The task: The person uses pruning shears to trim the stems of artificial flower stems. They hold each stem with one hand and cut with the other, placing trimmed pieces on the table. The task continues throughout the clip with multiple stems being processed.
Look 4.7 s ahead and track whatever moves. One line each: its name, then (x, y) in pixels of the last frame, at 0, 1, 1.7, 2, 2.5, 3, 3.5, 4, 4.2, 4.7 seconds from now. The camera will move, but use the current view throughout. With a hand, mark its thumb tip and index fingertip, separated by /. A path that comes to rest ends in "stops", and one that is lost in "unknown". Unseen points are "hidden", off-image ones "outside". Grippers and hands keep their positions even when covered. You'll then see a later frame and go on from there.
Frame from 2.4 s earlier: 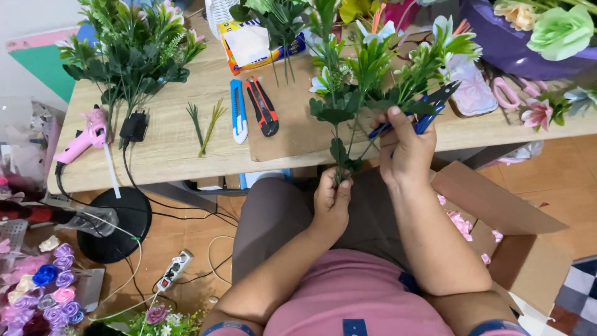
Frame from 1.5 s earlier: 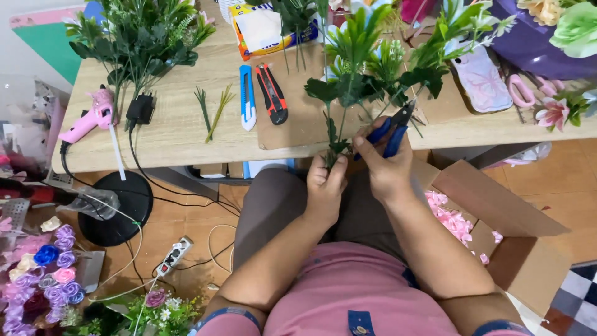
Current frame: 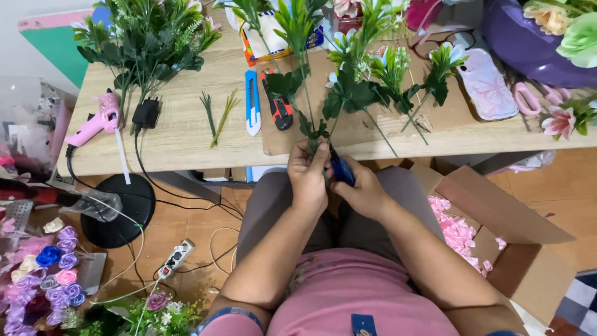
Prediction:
blue-handled cutters: (340, 166) (346, 155) (347, 149) (347, 134) (371, 135) (387, 134) (397, 136) (454, 119) (486, 116) (417, 147)
artificial flower bunch: (315, 93) (329, 91) (328, 90) (325, 79) (309, 71) (315, 72) (371, 89) (400, 103) (405, 101) (385, 92)
left hand: (325, 144)/(320, 146) (322, 146)/(332, 149) (331, 152)/(334, 140) (329, 136)/(334, 126) (314, 141)/(326, 131) (316, 146)/(330, 138) (340, 166)/(354, 172) (344, 176)/(362, 170) (346, 181)/(361, 175) (343, 170)/(359, 172)
right hand: (332, 183)/(331, 174) (336, 162)/(336, 170) (338, 149)/(337, 165) (335, 127)/(333, 146) (382, 111)/(362, 135) (368, 144)/(368, 141) (364, 139)/(379, 133) (420, 102)/(436, 109) (455, 95)/(472, 101) (373, 144)/(396, 141)

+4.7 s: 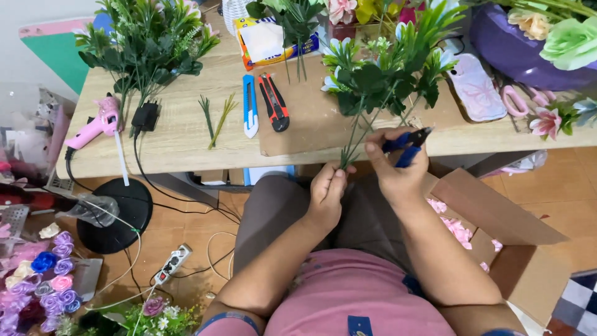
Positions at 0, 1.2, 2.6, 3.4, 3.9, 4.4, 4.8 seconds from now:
blue-handled cutters: (409, 146) (391, 136) (335, 159) stops
artificial flower bunch: (378, 93) (370, 99) (353, 89) (345, 87) (343, 86) (338, 86) (332, 87)
left hand: (338, 169)/(354, 171) (334, 162)/(344, 171) (320, 149)/(323, 160) (318, 146)/(323, 157) (321, 147)/(323, 158) (358, 163)/(331, 156) (356, 163)/(333, 152)
right hand: (366, 143)/(389, 140) (355, 143)/(370, 137) (331, 163)/(331, 177) (333, 162)/(329, 173) (331, 158)/(335, 180) (331, 160)/(338, 171) (328, 153)/(331, 166)

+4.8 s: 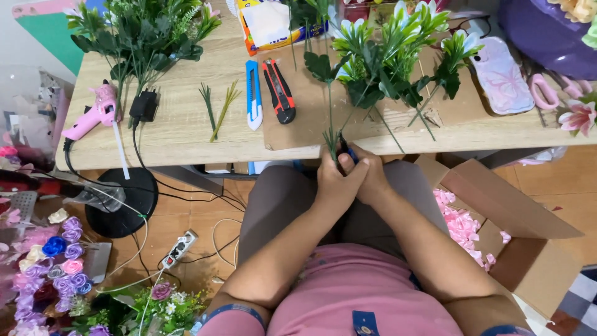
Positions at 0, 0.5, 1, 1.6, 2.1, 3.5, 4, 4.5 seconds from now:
blue-handled cutters: (346, 151) (343, 144) (347, 135) (366, 152) (371, 158) (352, 153) stops
artificial flower bunch: (343, 77) (330, 79) (336, 72) (352, 70) (349, 70) (357, 80) (360, 80) (362, 81)
single artificial flower sprig: (378, 69) (378, 68) (390, 73) (394, 83) (394, 86) (393, 74) stops
left hand: (366, 161)/(342, 147) (358, 153)/(348, 149) (365, 127)/(351, 132) (358, 133)/(351, 141) (332, 132)/(346, 126) (332, 136)/(339, 138) (335, 140)/(342, 140) (337, 142)/(343, 142)
right hand: (338, 149)/(340, 163) (340, 146)/(341, 164) (351, 137)/(344, 145) (364, 141)/(363, 158) (383, 166)/(366, 150) (341, 162)/(343, 154) (346, 166)/(349, 169) (347, 167)/(352, 172)

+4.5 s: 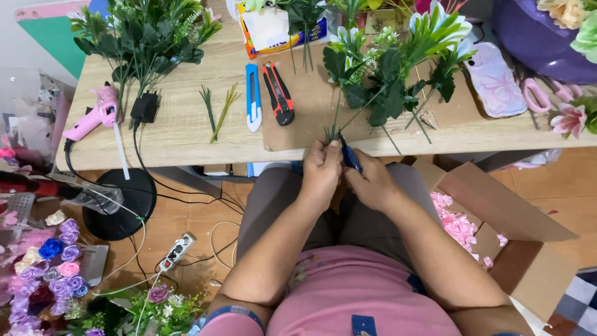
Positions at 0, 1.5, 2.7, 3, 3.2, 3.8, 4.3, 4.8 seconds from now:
blue-handled cutters: (350, 155) (348, 151) (349, 151) (350, 152) (349, 154) (348, 149) (343, 143) (344, 131)
artificial flower bunch: (358, 84) (359, 84) (359, 86) (360, 86) (358, 87) (359, 87) (345, 80) (343, 75)
single artificial flower sprig: (392, 79) (392, 82) (390, 80) (390, 80) (391, 81) (390, 84) (387, 80) (380, 75)
left hand: (334, 143)/(340, 143) (327, 138)/(333, 136) (329, 138)/(337, 144) (328, 139)/(337, 145) (328, 139)/(336, 146) (370, 159)/(341, 150) (357, 151)/(343, 152) (360, 129)/(347, 138)
right hand: (345, 168)/(349, 173) (343, 151)/(345, 172) (342, 156)/(341, 162) (346, 156)/(348, 158) (338, 155)/(344, 159) (340, 161)/(340, 175) (341, 158)/(340, 176) (351, 144)/(349, 159)

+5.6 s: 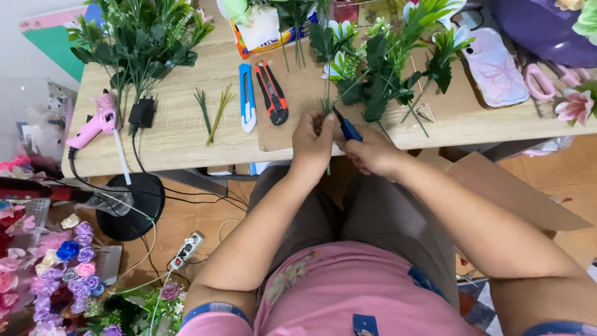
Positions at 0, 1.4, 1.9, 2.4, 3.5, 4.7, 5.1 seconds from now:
blue-handled cutters: (348, 129) (346, 145) (355, 141) (352, 142) (347, 141) (345, 138) (343, 133)
artificial flower bunch: (348, 67) (354, 80) (355, 80) (352, 77) (344, 81) stops
single artificial flower sprig: (384, 73) (373, 85) (376, 87) (377, 85) (366, 86) (368, 84) (376, 88)
left hand: (329, 112)/(327, 114) (333, 129)/(335, 130) (337, 126)/(336, 127) (334, 129)/(333, 129) stops
right hand: (343, 147)/(346, 154) (339, 147)/(339, 154) (347, 151)/(342, 141) (345, 151)/(342, 155) (342, 142)/(340, 156) (343, 138)/(338, 148) (346, 130)/(341, 152)

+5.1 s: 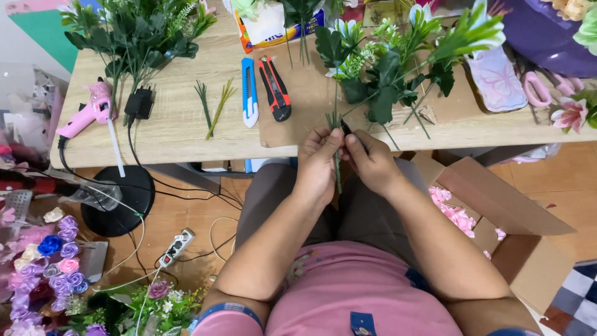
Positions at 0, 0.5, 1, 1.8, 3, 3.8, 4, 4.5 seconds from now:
blue-handled cutters: (347, 132) (340, 137) (360, 136) (385, 105) (386, 151) (350, 160) (349, 160) (355, 160)
artificial flower bunch: (353, 79) (326, 70) (323, 67) (364, 89) (371, 79) (347, 80) (348, 80) (353, 77)
single artificial flower sprig: (396, 82) (390, 84) (380, 87) stops
left hand: (338, 129)/(336, 130) (328, 119)/(328, 123) (318, 126)/(322, 126) (334, 164)/(347, 163) (329, 159)/(333, 151) (321, 156)/(319, 143) stops
right hand: (350, 128)/(344, 151) (339, 117)/(335, 154) (361, 111)/(359, 146) (364, 108)/(363, 112) (360, 160)/(367, 149) (337, 173)/(338, 157) (337, 173)/(338, 157) (341, 174)/(344, 158)

